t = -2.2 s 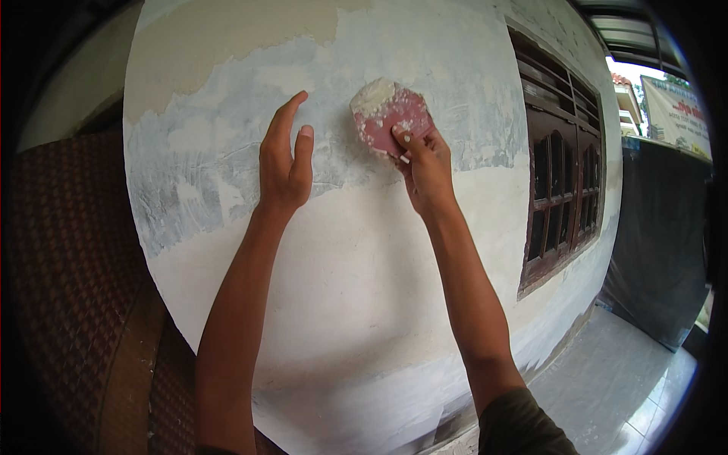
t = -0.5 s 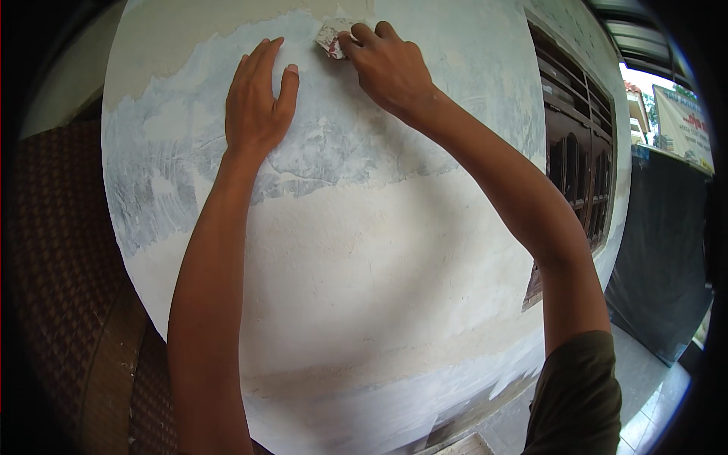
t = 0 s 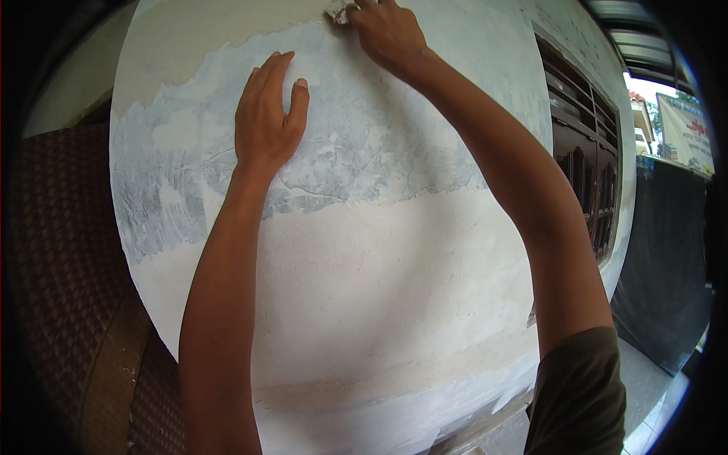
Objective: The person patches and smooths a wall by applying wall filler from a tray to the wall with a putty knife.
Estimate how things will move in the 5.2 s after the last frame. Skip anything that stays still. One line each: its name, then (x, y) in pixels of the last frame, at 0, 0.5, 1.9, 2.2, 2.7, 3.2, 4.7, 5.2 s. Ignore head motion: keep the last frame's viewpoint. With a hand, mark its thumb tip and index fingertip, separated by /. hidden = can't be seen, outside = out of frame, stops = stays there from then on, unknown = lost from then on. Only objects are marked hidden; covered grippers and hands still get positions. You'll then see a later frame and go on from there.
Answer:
red plastic putty knife: (341, 11) hidden (362, 35) (349, 18) outside outside (363, 3) (373, 9)
right hand: (366, 21)/(357, 12) (383, 3)/outside (389, 44)/(373, 29) (375, 33)/(361, 22) (373, 3)/outside outside (383, 27)/(365, 16) (393, 24)/(380, 12)

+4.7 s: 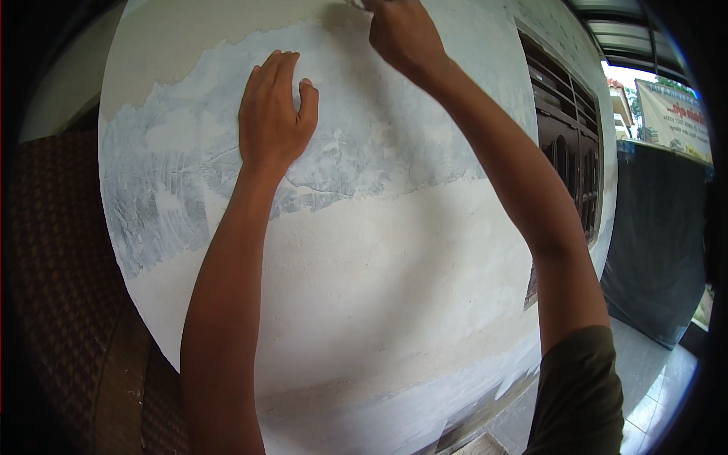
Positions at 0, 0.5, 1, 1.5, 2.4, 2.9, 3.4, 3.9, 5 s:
red plastic putty knife: (359, 3) (368, 9) (372, 28) (359, 53) hidden hidden hidden (346, 23) (353, 31)
right hand: (378, 28)/(361, 16) (387, 24)/(375, 13) (396, 44)/(386, 34) (383, 65)/(372, 55) outside outside (365, 13)/(356, 7) (368, 30)/(362, 23) (379, 54)/(364, 40)

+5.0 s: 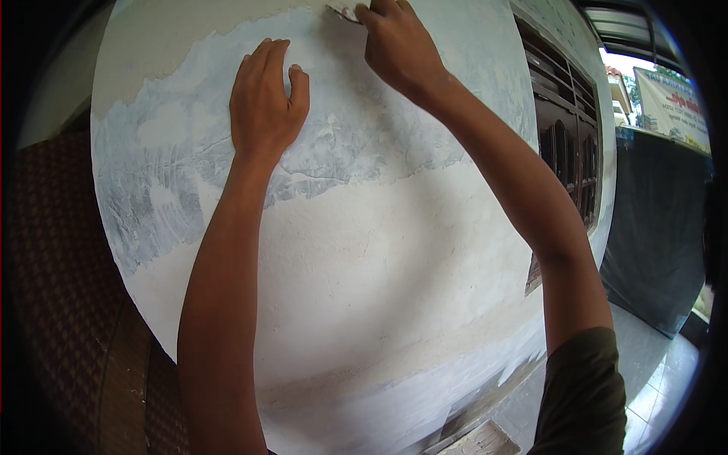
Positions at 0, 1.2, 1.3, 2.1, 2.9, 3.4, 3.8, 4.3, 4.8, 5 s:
red plastic putty knife: (348, 15) (501, 293) (508, 316) (511, 407) outside outside outside outside outside outside
left hand: (291, 70)/(284, 44) (399, 273)/(393, 226) (428, 315)/(420, 276) (477, 407)/(469, 390) (444, 454)/(440, 446) outside/(429, 454) outside outside stops
right hand: (375, 37)/(360, 24) (512, 297)/(503, 287) (519, 322)/(510, 311) (517, 408)/(512, 404) outside outside outside outside outside outside

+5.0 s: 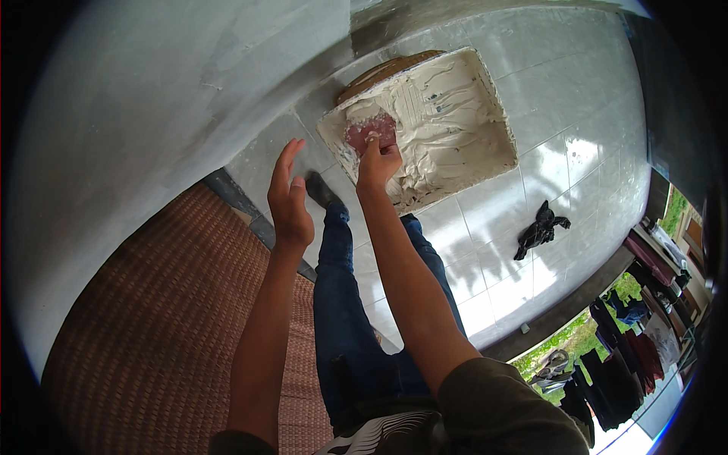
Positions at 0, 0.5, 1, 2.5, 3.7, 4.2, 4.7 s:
red plastic putty knife: (370, 132) (356, 135) (380, 149) hidden hidden hidden hidden
left hand: (297, 182)/(296, 152) (295, 181)/(295, 151) (281, 179)/(276, 125) unknown
right hand: (371, 133)/(369, 135) (359, 135)/(359, 130) (395, 159)/(384, 135) unknown

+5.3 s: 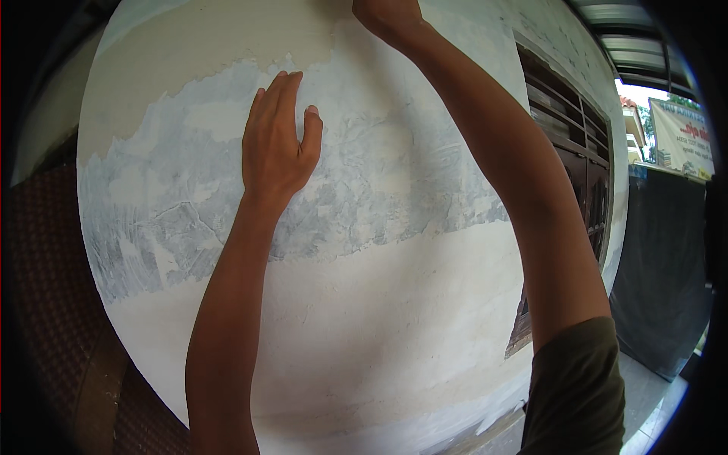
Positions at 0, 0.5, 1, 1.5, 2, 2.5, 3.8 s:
right hand: outside (344, 0)/outside outside (349, 6)/(340, 2) (354, 14)/(343, 6) outside (373, 24)/(361, 16)

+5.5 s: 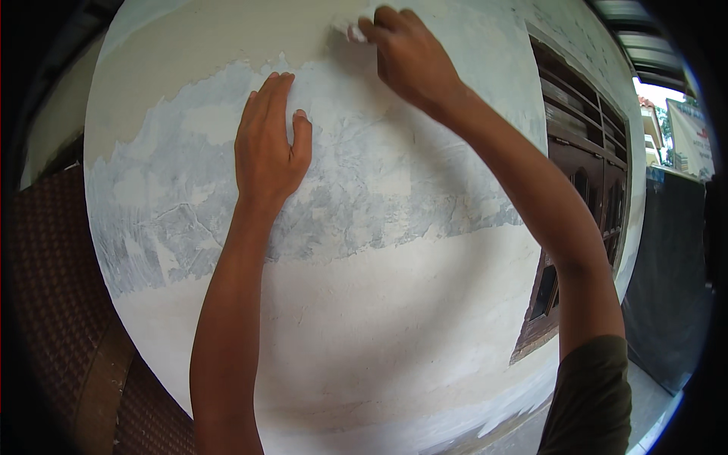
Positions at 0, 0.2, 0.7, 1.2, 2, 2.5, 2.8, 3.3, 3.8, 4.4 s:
red plastic putty knife: (355, 32) hidden hidden hidden (328, 41) (340, 34) (476, 188) (473, 426) outside outside
right hand: (383, 45)/(368, 33) outside outside outside (360, 45)/(353, 35) (373, 41)/(358, 35) (488, 193)/(476, 180) (481, 425)/(474, 419) outside outside

